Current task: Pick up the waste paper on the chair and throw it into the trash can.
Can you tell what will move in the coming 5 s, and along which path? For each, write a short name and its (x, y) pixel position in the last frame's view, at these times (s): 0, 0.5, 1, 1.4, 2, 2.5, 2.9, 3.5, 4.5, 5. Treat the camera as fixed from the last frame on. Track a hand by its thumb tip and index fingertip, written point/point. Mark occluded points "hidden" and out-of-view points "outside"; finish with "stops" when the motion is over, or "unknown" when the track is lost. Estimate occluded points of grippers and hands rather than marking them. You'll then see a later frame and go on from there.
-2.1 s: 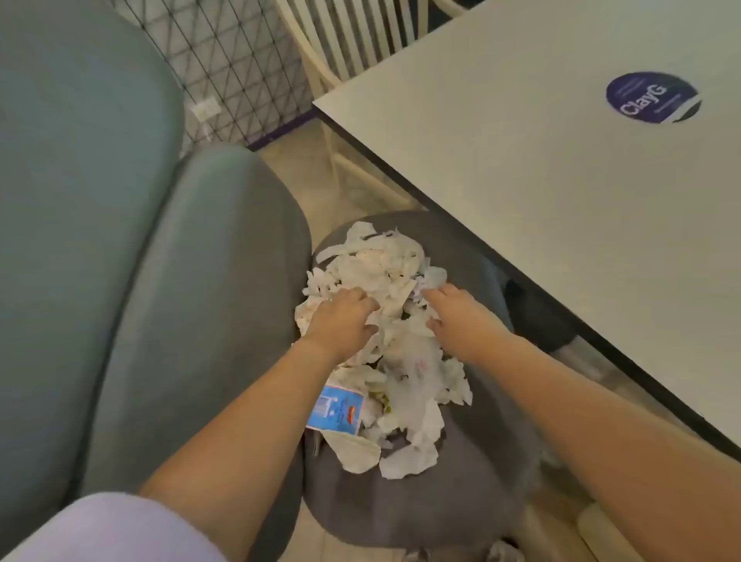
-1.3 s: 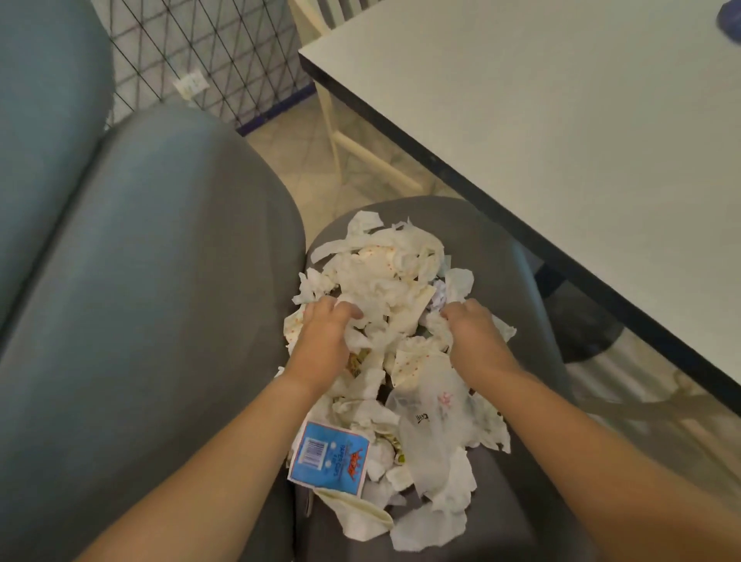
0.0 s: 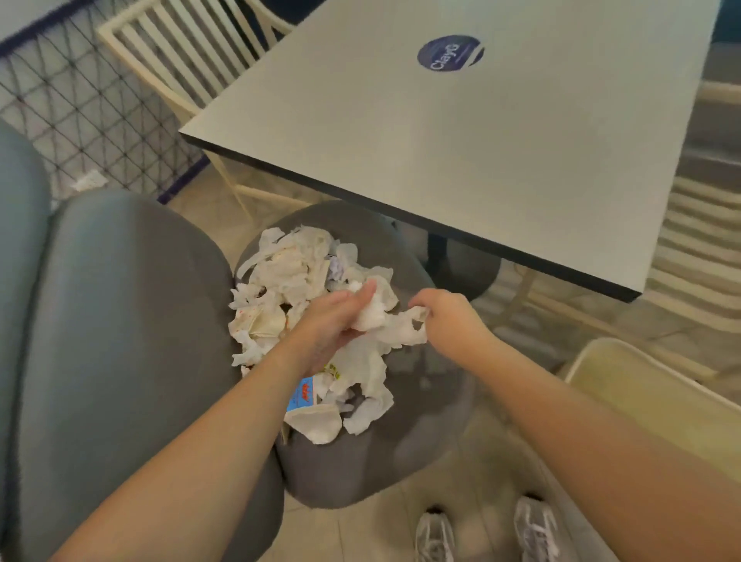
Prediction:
crumpled white tissue wad: (388, 319) (632, 382) (672, 432) (649, 425) hidden hidden hidden hidden hidden hidden
translucent printed wrapper: (351, 335) (351, 335) (351, 335) (351, 335) (351, 335) (361, 328) (349, 321) (414, 303) (644, 418) hidden
small crumpled white tissue: (390, 333) (390, 333) (390, 333) (390, 333) (390, 333) (390, 333) (386, 321) (449, 309) hidden hidden
left hand: (380, 292)/(376, 305) (659, 384)/(653, 359) (705, 403)/(683, 420) (660, 375)/(643, 374) (375, 361)/(376, 340) (360, 353)/(365, 324) (328, 323)/(336, 307) (393, 298)/(403, 297) (632, 406)/(657, 376) (481, 382)/(484, 361)
right hand: (430, 319)/(407, 302) (664, 389)/(629, 368) (723, 460)/(691, 425) (682, 405)/(650, 380) (434, 347)/(424, 328) (392, 342)/(379, 319) (402, 326)/(397, 329) (472, 322)/(460, 311) (739, 444)/(712, 415) (536, 373)/(520, 358)

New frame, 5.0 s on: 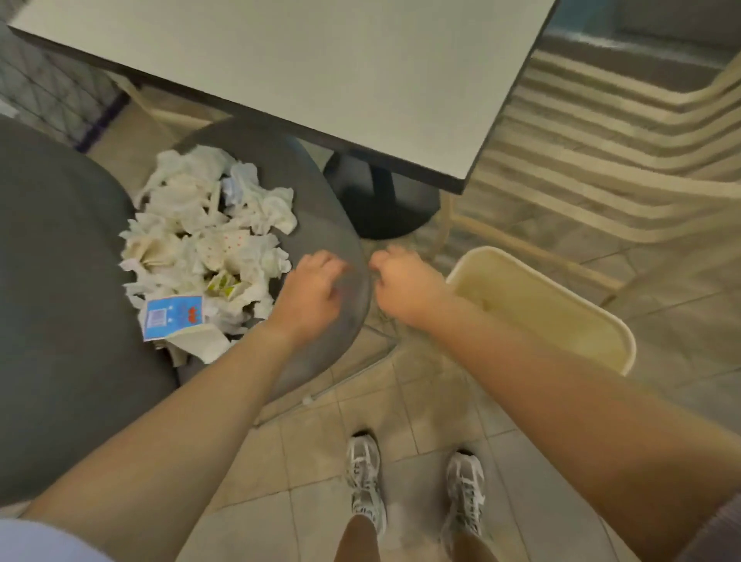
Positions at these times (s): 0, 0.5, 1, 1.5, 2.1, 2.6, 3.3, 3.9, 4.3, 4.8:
torn white tissue: (255, 295) (255, 295) (261, 282) (234, 249) (420, 254) (537, 333) hidden hidden hidden hidden
white tissue strip: (256, 331) (256, 331) (262, 334) (252, 300) (409, 298) (559, 364) hidden hidden hidden hidden
left hand: (331, 292)/(345, 273) (239, 307)/(245, 282) (236, 290)/(242, 284) (206, 243)/(217, 231) (390, 248)/(403, 244) (520, 329)/(532, 315) (372, 273)/(387, 269) (236, 272)/(243, 251) (266, 288)/(264, 278) (232, 265)/(239, 271)
right hand: (382, 279)/(374, 267) (261, 322)/(264, 301) (285, 322)/(276, 315) (282, 290)/(271, 287) (443, 294)/(434, 294) (592, 365)/(570, 346) (431, 289)/(421, 280) (278, 277)/(280, 265) (271, 281)/(253, 249) (292, 269)/(289, 256)

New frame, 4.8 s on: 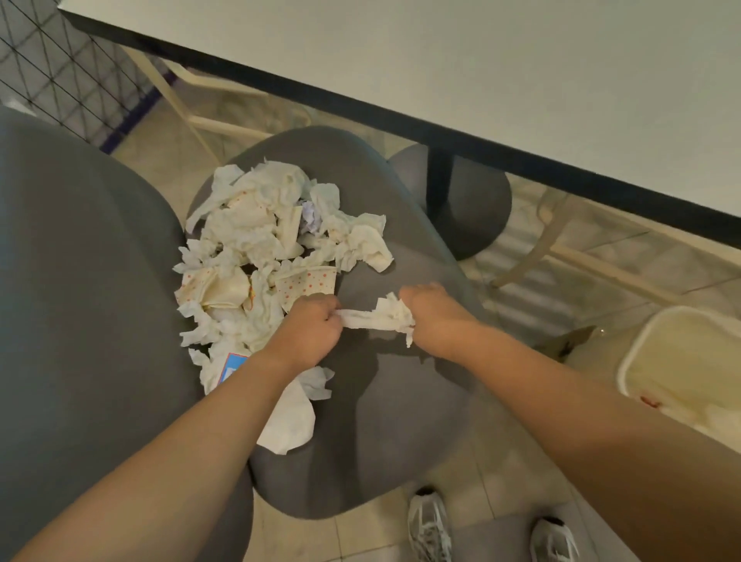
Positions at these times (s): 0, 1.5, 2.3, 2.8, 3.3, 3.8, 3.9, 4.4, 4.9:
large crumpled white tissue: (382, 316) outside outside outside hidden hidden hidden hidden hidden
blue carton with flattened white paper cup: (257, 392) (257, 392) (257, 392) (257, 392) (257, 392) (257, 392) (257, 392) (292, 395) (291, 382)
small white tissue ball: hidden hidden (300, 350) (300, 350) (300, 350) (300, 350) (300, 350) (293, 352) (336, 348)
left hand: (332, 315)/(338, 322) outside outside (732, 402)/outside (564, 402)/(570, 359) (334, 430)/(306, 372) (311, 437)/(264, 366) (287, 414)/(279, 372) (283, 397)/(268, 395)
right hand: (414, 324)/(405, 305) outside outside outside (647, 383)/(603, 334) (372, 394)/(347, 355) (345, 388)/(320, 350) (315, 362)/(276, 344) (336, 354)/(332, 336)

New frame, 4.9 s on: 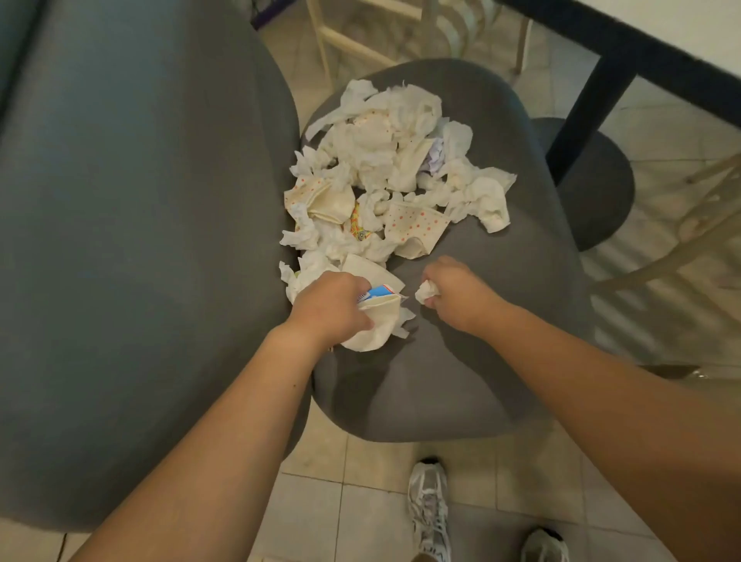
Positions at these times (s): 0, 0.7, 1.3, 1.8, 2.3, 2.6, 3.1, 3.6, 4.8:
blue carton with flattened white paper cup: (376, 308) (658, 365) outside outside outside outside outside outside hidden
small white tissue ball: (426, 292) outside hidden hidden hidden hidden hidden hidden hidden
flattened white paper cup: (373, 273) (373, 273) (373, 273) (373, 273) (373, 273) (373, 273) (374, 295) (430, 307) outside
thin white tissue scrap: (403, 322) (403, 322) (403, 322) (403, 322) (403, 322) (403, 322) (372, 334) (473, 351) hidden
left hand: (371, 318)/(358, 311) (700, 394)/(713, 404) outside outside (438, 328)/(446, 300) (361, 290)/(379, 264) (370, 305)/(368, 258) (441, 296)/(440, 295) outside
right hand: (427, 297)/(425, 279) outside outside outside (523, 348)/(512, 319) (407, 349)/(396, 306) (401, 337)/(377, 328) (498, 351)/(487, 344) outside

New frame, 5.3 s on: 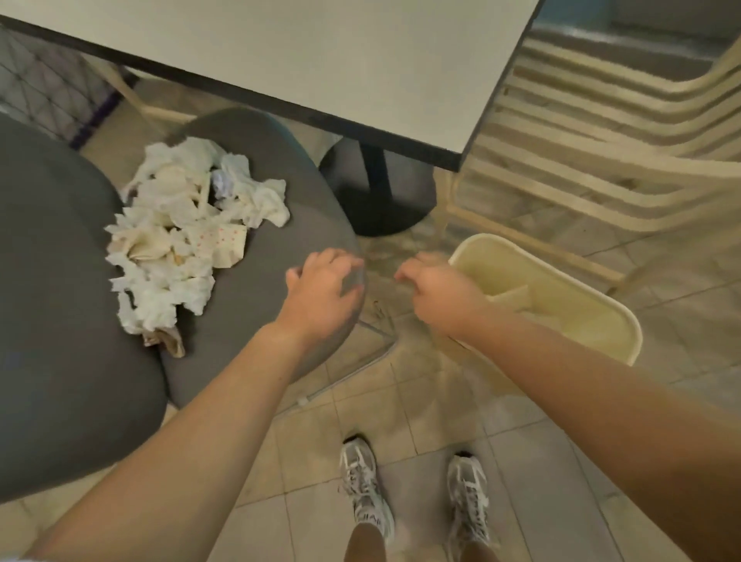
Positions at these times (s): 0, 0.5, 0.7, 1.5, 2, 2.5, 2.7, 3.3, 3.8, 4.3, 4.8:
crumpled white tissue piece: (150, 307) (150, 307) (150, 307) (156, 288) (196, 275) (293, 273) (377, 260) (529, 322) hidden hidden hidden
small crumpled white tissue: (195, 290) (195, 290) (195, 290) (222, 306) (259, 330) (323, 280) (403, 267) (553, 349) hidden hidden hidden
left hand: (362, 280)/(364, 256) (181, 315)/(174, 287) (167, 316)/(151, 292) (142, 295)/(153, 286) (179, 282)/(192, 269) (273, 276)/(291, 266) (355, 264)/(375, 257) (525, 302)/(550, 298) (415, 275)/(434, 268) (218, 306)/(233, 290) (197, 342)/(176, 299)
right hand: (418, 288)/(395, 273) (243, 293)/(223, 283) (211, 299)/(196, 288) (227, 303)/(222, 298) (265, 321)/(259, 318) (325, 286)/(323, 278) (405, 275)/(400, 260) (587, 347)/(550, 321) (454, 293)/(435, 277) (254, 299)/(245, 282) (218, 308)/(203, 285)

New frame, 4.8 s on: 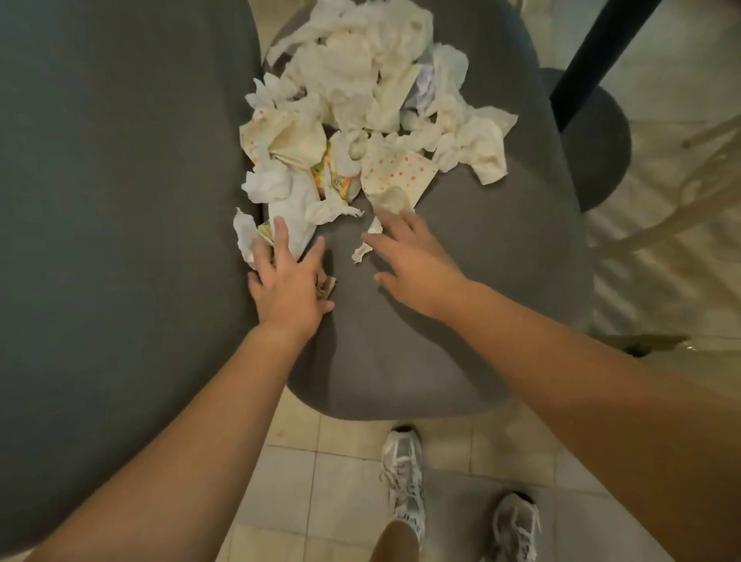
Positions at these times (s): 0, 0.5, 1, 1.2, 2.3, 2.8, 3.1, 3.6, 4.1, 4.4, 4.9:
brown napkin with white tissue: (324, 285) (318, 275) (365, 268) (380, 260) (491, 273) outside outside outside hidden hidden hidden
flattened polka-dot paper cup with tissue: (397, 176) (394, 206) (441, 212) (458, 211) (582, 236) outside outside outside outside hidden hidden
left hand: (329, 302)/(321, 235) (321, 271)/(318, 273) (360, 251)/(364, 251) (367, 249)/(373, 236) (468, 245)/(489, 239) outside outside outside (608, 309)/(597, 274) (476, 244)/(469, 202) (443, 184)/(446, 131)
right hand: (379, 272)/(366, 232) (410, 262)/(381, 245) (450, 276)/(419, 254) (462, 285)/(431, 260) (600, 321)/(550, 291) outside outside outside (694, 311)/(669, 281) (522, 232)/(528, 185) (469, 164)/(473, 123)

